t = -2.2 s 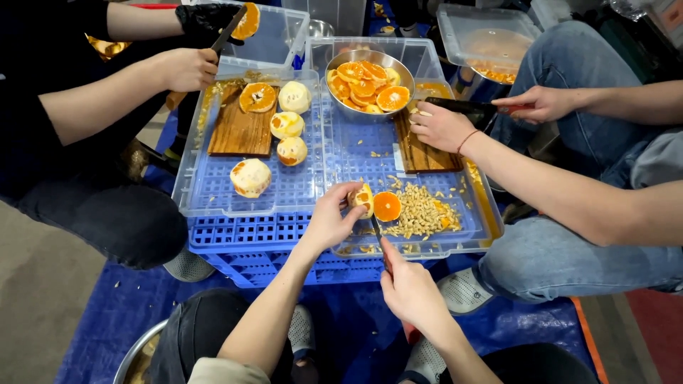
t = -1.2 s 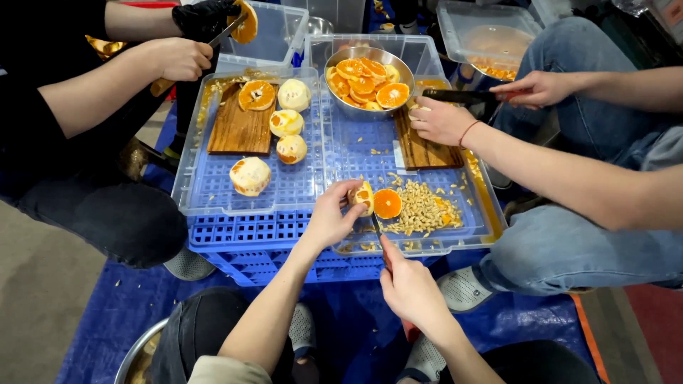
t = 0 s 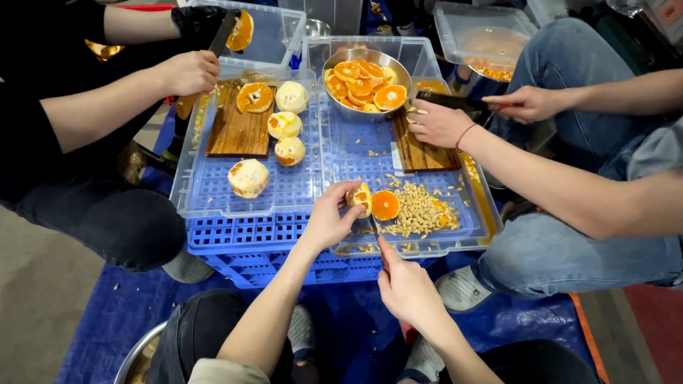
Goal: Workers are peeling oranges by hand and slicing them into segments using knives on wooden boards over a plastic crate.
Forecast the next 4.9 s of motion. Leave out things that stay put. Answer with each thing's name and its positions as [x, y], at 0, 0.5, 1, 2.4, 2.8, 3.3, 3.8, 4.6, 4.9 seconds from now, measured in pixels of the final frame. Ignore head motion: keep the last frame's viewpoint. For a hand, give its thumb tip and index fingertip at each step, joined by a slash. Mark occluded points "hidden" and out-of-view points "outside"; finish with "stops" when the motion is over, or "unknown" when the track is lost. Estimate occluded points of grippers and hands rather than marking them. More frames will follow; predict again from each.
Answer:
red-handled kitchen knife: [381, 249] [382, 248] [381, 248] [394, 31] [393, 111] [364, 129] [377, 109] [370, 103] [386, 171]
right hand: [383, 271]/[381, 236] [382, 271]/[381, 237] [383, 272]/[381, 236] [402, 50]/[392, 5] [387, 132]/[382, 105] [366, 154]/[356, 132] [373, 132]/[369, 100] [363, 121]/[359, 88] [381, 187]/[383, 150]

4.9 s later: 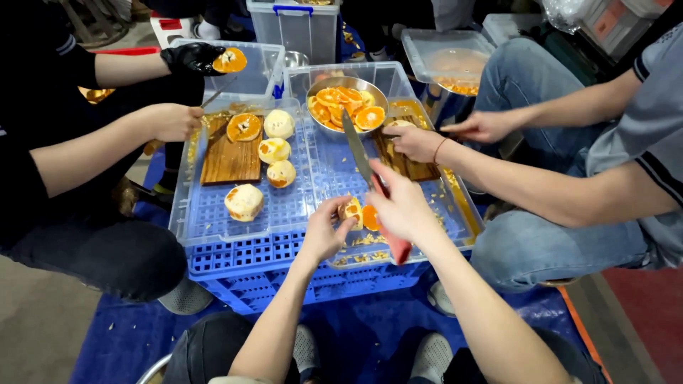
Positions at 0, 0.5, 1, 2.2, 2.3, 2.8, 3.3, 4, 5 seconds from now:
red-handled kitchen knife: [372, 181] [397, 236] [394, 248] [392, 244] [391, 246] [384, 251] [381, 255] [380, 257] [381, 248]
right hand: [369, 196]/[368, 163] [391, 253]/[391, 222] [393, 263]/[392, 229] [390, 262]/[387, 235] [387, 264]/[385, 237] [382, 267]/[378, 238] [379, 271]/[375, 241] [379, 271]/[374, 242] [381, 269]/[377, 236]

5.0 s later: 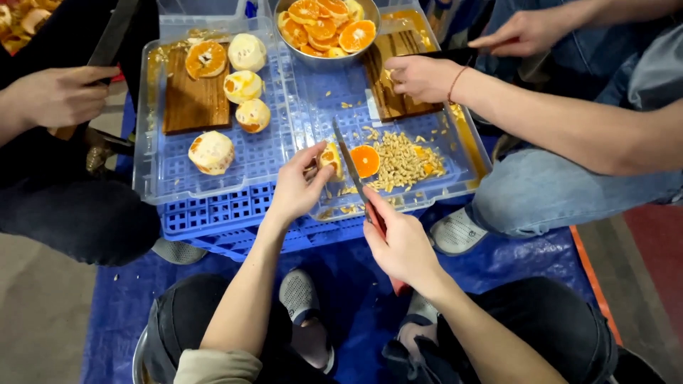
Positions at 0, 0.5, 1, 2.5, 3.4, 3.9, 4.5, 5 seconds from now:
red-handled kitchen knife: [366, 202] [367, 204] [372, 206] [362, 211] [372, 202] [385, 200] stops
peeled orange half: [329, 160] [330, 160] [336, 161] [325, 168] [321, 172] [326, 168] stops
left hand: [330, 166]/[324, 141] [328, 166]/[325, 141] [334, 166]/[330, 141] [325, 173]/[320, 150] [321, 175]/[317, 152] [322, 172]/[322, 155] stops
right hand: [366, 225]/[362, 188] [367, 225]/[364, 190] [369, 223]/[367, 188] [357, 230]/[356, 193] [369, 224]/[371, 189] [383, 219]/[384, 183] stops

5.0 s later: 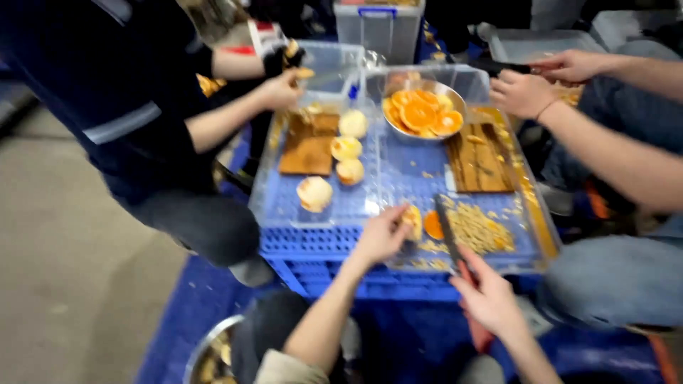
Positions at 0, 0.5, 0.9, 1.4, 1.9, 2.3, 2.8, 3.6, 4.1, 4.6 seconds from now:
red-handled kitchen knife: [460, 263] [453, 267] [449, 265] [444, 267] [446, 267] [439, 262] [430, 267] [424, 260] [424, 264] [422, 257]
right hand: [454, 279]/[460, 248] [446, 280]/[450, 253] [443, 282]/[445, 252] [437, 282]/[441, 254] [441, 282]/[443, 251] [433, 285]/[434, 250] [428, 291]/[426, 258] [422, 279]/[420, 247] [425, 286]/[422, 253] [422, 275]/[420, 244]

